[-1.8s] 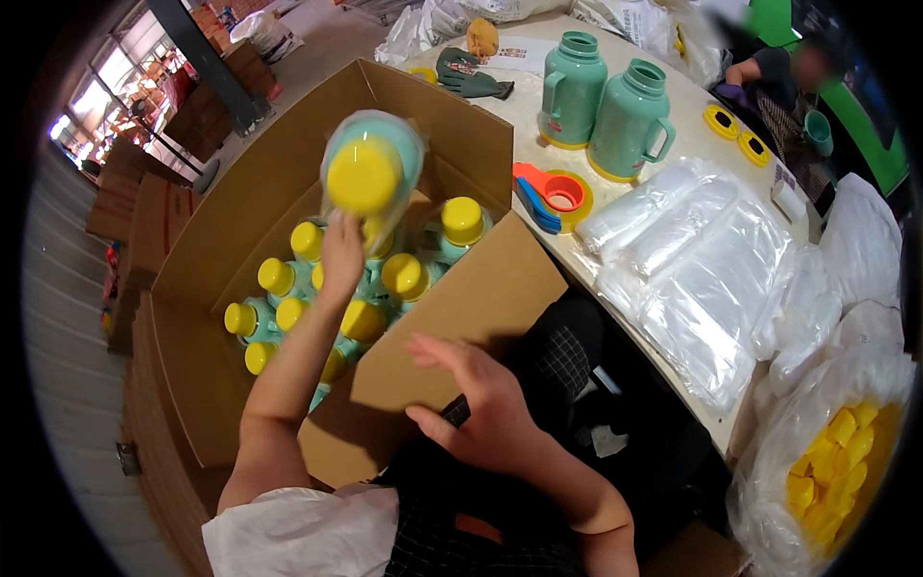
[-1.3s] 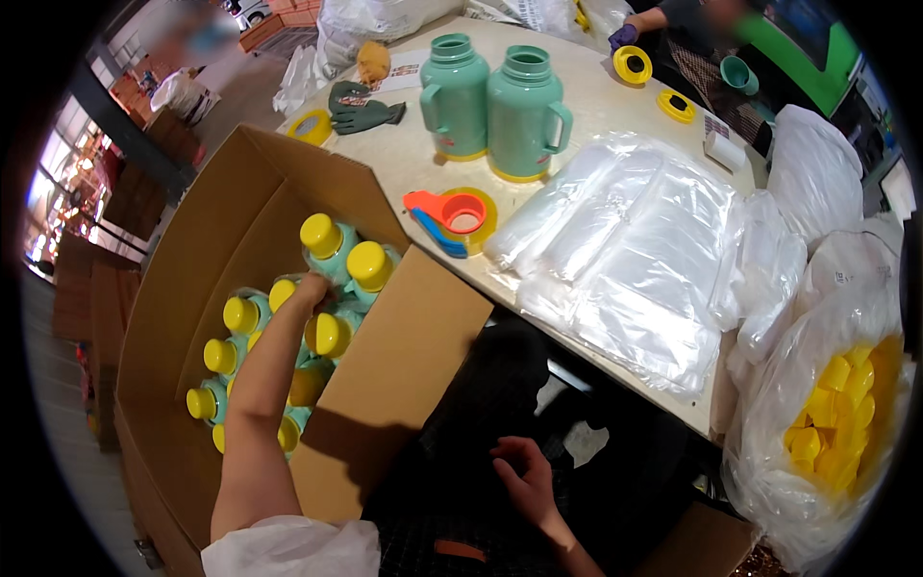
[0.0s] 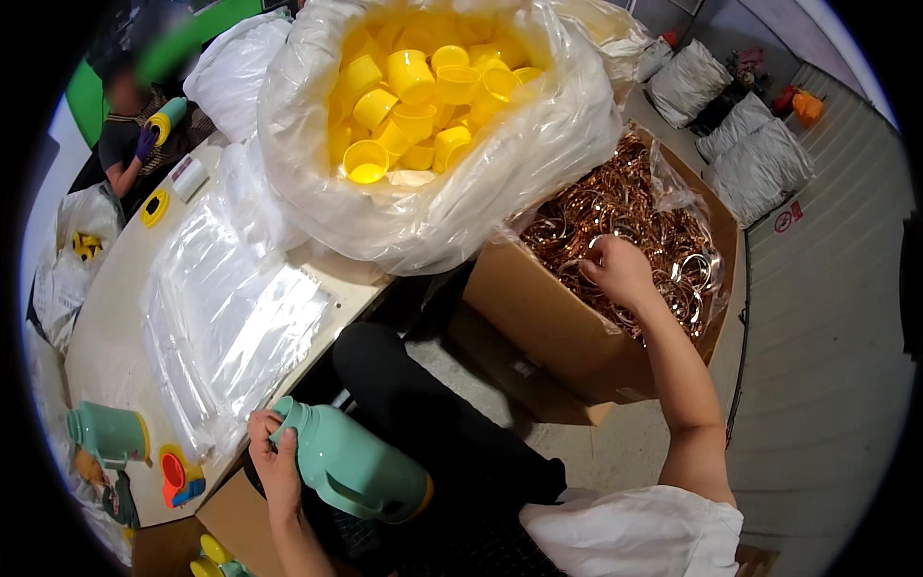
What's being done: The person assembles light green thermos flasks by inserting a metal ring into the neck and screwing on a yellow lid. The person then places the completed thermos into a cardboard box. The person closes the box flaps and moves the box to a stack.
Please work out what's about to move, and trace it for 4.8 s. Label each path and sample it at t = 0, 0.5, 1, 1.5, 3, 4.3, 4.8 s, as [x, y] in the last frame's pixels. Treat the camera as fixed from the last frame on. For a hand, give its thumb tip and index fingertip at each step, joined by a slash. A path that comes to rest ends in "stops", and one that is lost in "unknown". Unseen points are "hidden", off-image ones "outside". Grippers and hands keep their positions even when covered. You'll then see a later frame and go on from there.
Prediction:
light green thermos flask: [353, 462] [354, 473] [358, 485] stops
copper metal ring: [591, 257] [415, 284] [306, 455] [316, 461] [341, 478] [334, 473] [334, 474]
left hand: [287, 435]/[275, 444] [265, 424]/[272, 392] [301, 460]/[274, 437] [304, 471]/[279, 451] [298, 458]/[301, 448] [291, 457]/[298, 447] [291, 456]/[298, 447]
right hand: [586, 269]/[590, 268] [439, 313]/[438, 302] [325, 450]/[323, 440] [330, 446]/[335, 440] [320, 435]/[313, 436] stops

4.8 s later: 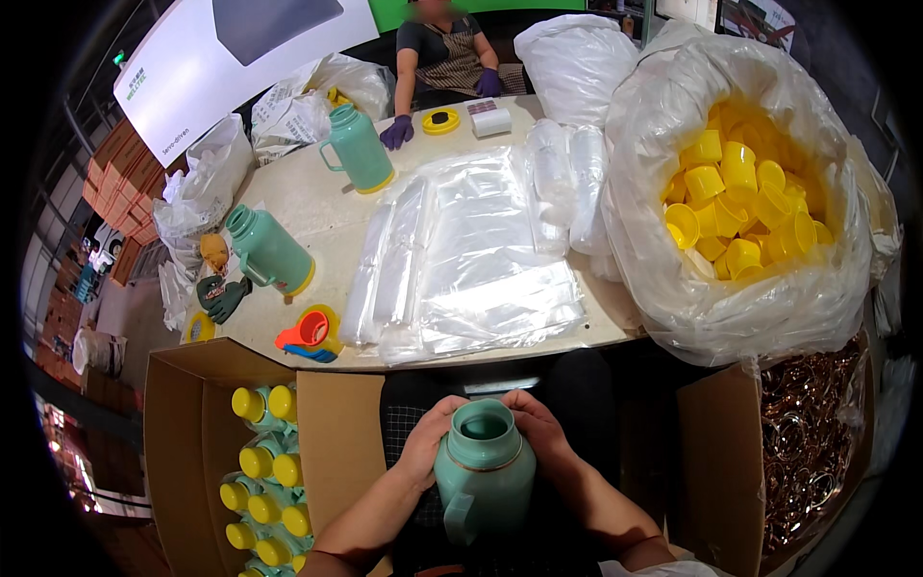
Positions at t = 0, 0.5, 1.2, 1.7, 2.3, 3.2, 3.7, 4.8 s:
light green thermos flask: [485, 472] [484, 469] [490, 465] [498, 466] [508, 460] [510, 398] [542, 437] [535, 435]
copper metal ring: [483, 453] [483, 450] [487, 442] [501, 436] [517, 423] [527, 476] hidden hidden
left hand: [461, 414]/[474, 411] [461, 410]/[474, 409] [462, 407]/[473, 408] [456, 416]/[484, 409] [459, 440]/[479, 438] [480, 446]/[479, 416] [488, 469]/[493, 439] [488, 464]/[493, 426]

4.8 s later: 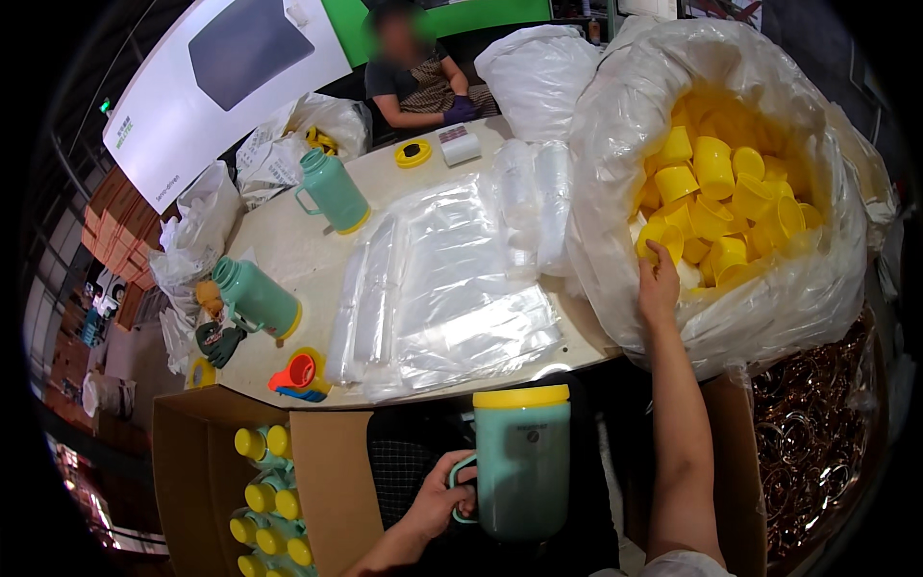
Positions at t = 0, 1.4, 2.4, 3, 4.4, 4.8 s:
light green thermos flask: [521, 462] [535, 461] [520, 474] [505, 472] [240, 496] [240, 496]
yellow thermos lid: [660, 242] hidden hidden [443, 530] [231, 491] [231, 491]
clear plastic bag: hidden hidden [514, 360] [530, 390] [238, 485] [238, 485]
left hand: [472, 493]/[474, 456] [516, 467]/[520, 463] [489, 363]/[502, 373] [495, 413]/[483, 390] [202, 467]/[187, 465] [243, 297]/[224, 303]
right hand: [646, 260]/[652, 244] [558, 450]/[548, 398] [541, 371]/[540, 366] [605, 419]/[594, 424] [472, 506]/[474, 488] [471, 499]/[476, 486]

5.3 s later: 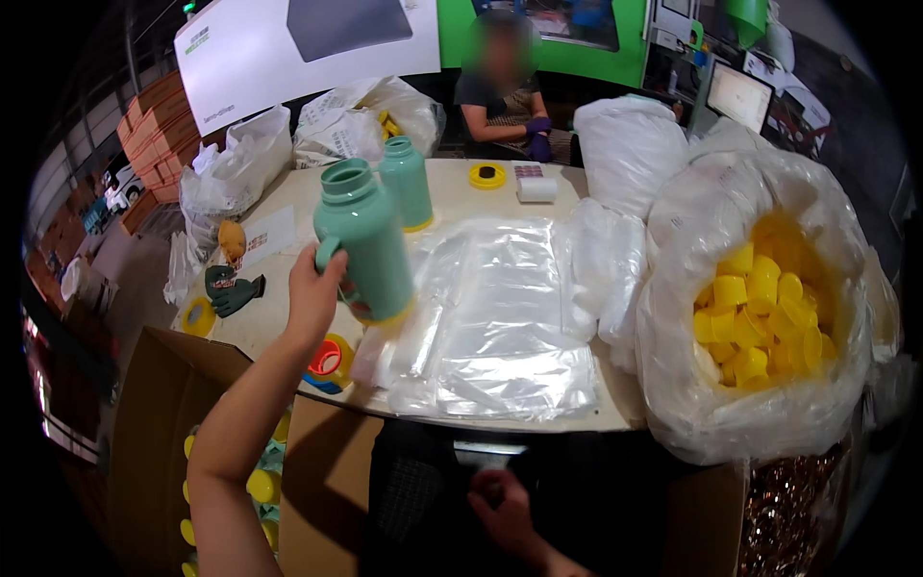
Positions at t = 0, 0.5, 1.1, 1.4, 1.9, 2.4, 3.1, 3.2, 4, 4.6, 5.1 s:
light green thermos flask: [363, 242] [473, 539] [475, 545] [486, 535] [479, 536] [478, 534] [479, 534] [479, 533] [479, 533] [478, 534] [492, 541]
copper metal ring: hidden hidden hidden hidden hidden hidden hidden hidden hidden [817, 477] [600, 451]
left hand: [342, 254]/[338, 256] [446, 469]/[463, 447] [448, 454]/[469, 449] [481, 458]/[491, 449] [467, 458]/[477, 449] [467, 455]/[476, 446] [467, 455]/[477, 447] [468, 454]/[477, 447] [470, 454]/[479, 447] [469, 457]/[478, 446] [461, 445]/[481, 429]
right hand: [464, 499]/[478, 480] outside/[493, 526] [792, 500]/[794, 502] [776, 509]/[779, 510] [801, 484]/[798, 490] [807, 478]/[805, 478] [811, 479]/[808, 479] [812, 479]/[809, 479] [814, 480]/[813, 480] [818, 477]/[820, 474] [613, 467]/[612, 467]

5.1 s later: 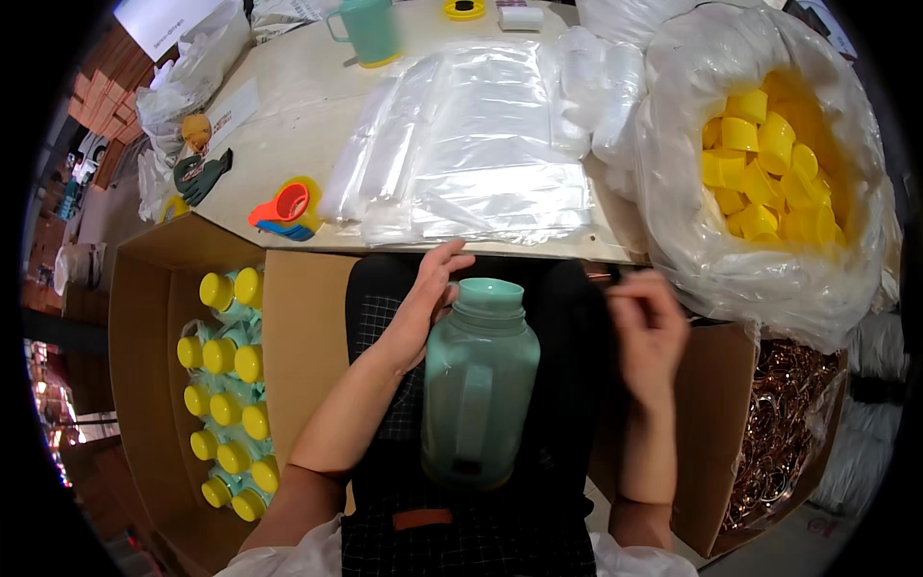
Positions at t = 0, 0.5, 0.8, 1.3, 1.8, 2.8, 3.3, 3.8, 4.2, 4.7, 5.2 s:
light green thermos flask: [479, 387] [473, 391] [471, 393] [481, 402] [531, 337] [472, 279] [525, 372] [513, 375] stops
copper metal ring: [603, 276] [478, 324] [470, 336] [485, 372] [600, 323] [510, 363] hidden hidden hidden hidden hidden
yellow thermos lid: hidden hidden hidden hidden hidden [655, 340] [439, 420] [434, 418] stops
clear plastic bag: hidden hidden hidden hidden hidden hidden hidden [504, 158] [511, 190] [528, 202] [563, 238]
left hand: [437, 260]/[464, 247] [454, 303]/[455, 287] [451, 328]/[444, 301] [448, 315]/[469, 305] [410, 310]/[426, 307] [438, 344]/[430, 288] [462, 392]/[481, 370] [522, 185]/[514, 189] [547, 225]/[547, 233] [577, 250]/[573, 255] [536, 250]/[538, 228]
right hand: [618, 299]/[618, 297] [504, 333]/[514, 323] [497, 339]/[512, 334] [498, 317]/[483, 300] [595, 346]/[643, 251] [692, 321]/[677, 288] [627, 324]/[600, 277] [569, 293]/[561, 284] [560, 266]/[563, 263] [565, 262]/[573, 248] [612, 263]/[620, 268]

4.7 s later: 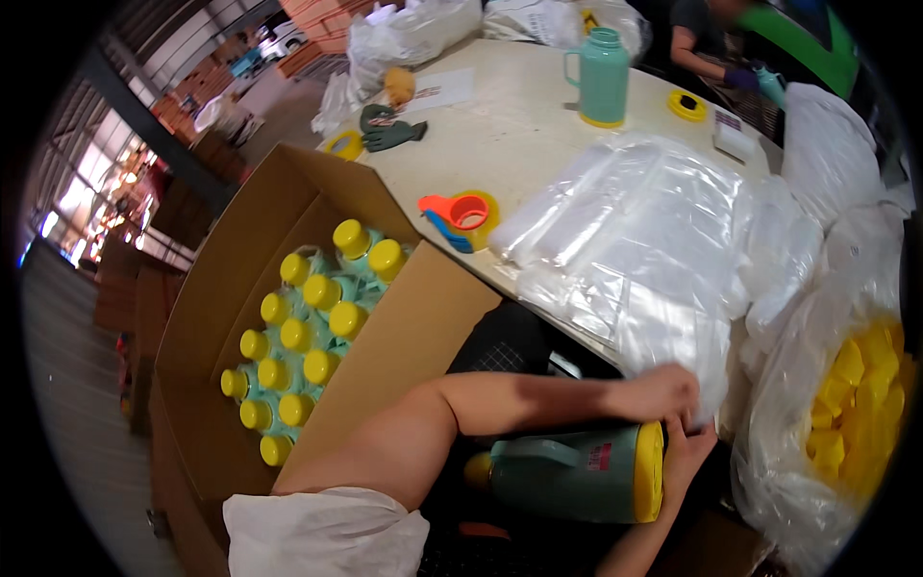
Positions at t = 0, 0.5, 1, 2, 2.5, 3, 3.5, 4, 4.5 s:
light green thermos flask: [570, 473] [570, 473] [565, 474] [316, 253] [316, 253] [316, 253] hidden hidden hidden
clear plastic bag: [672, 339] [683, 388] [613, 470] [318, 252] [318, 252] [318, 252] hidden hidden hidden
large cardboard box: [310, 339] [310, 339] [310, 339] [310, 339] [260, 381] [228, 373] [195, 376] [207, 383] [250, 390]
left hand: [689, 406]/[683, 408] [662, 398]/[673, 377] [503, 483]/[528, 420] [419, 357]/[414, 322] [427, 384]/[439, 330] [401, 299]/[402, 289] [342, 492]/[344, 479] [272, 384]/[258, 360] [253, 431]/[248, 430]
right hand: [673, 411]/[686, 401] [707, 430]/[711, 438] [577, 519]/[588, 501] [585, 489]/[607, 466] unknown

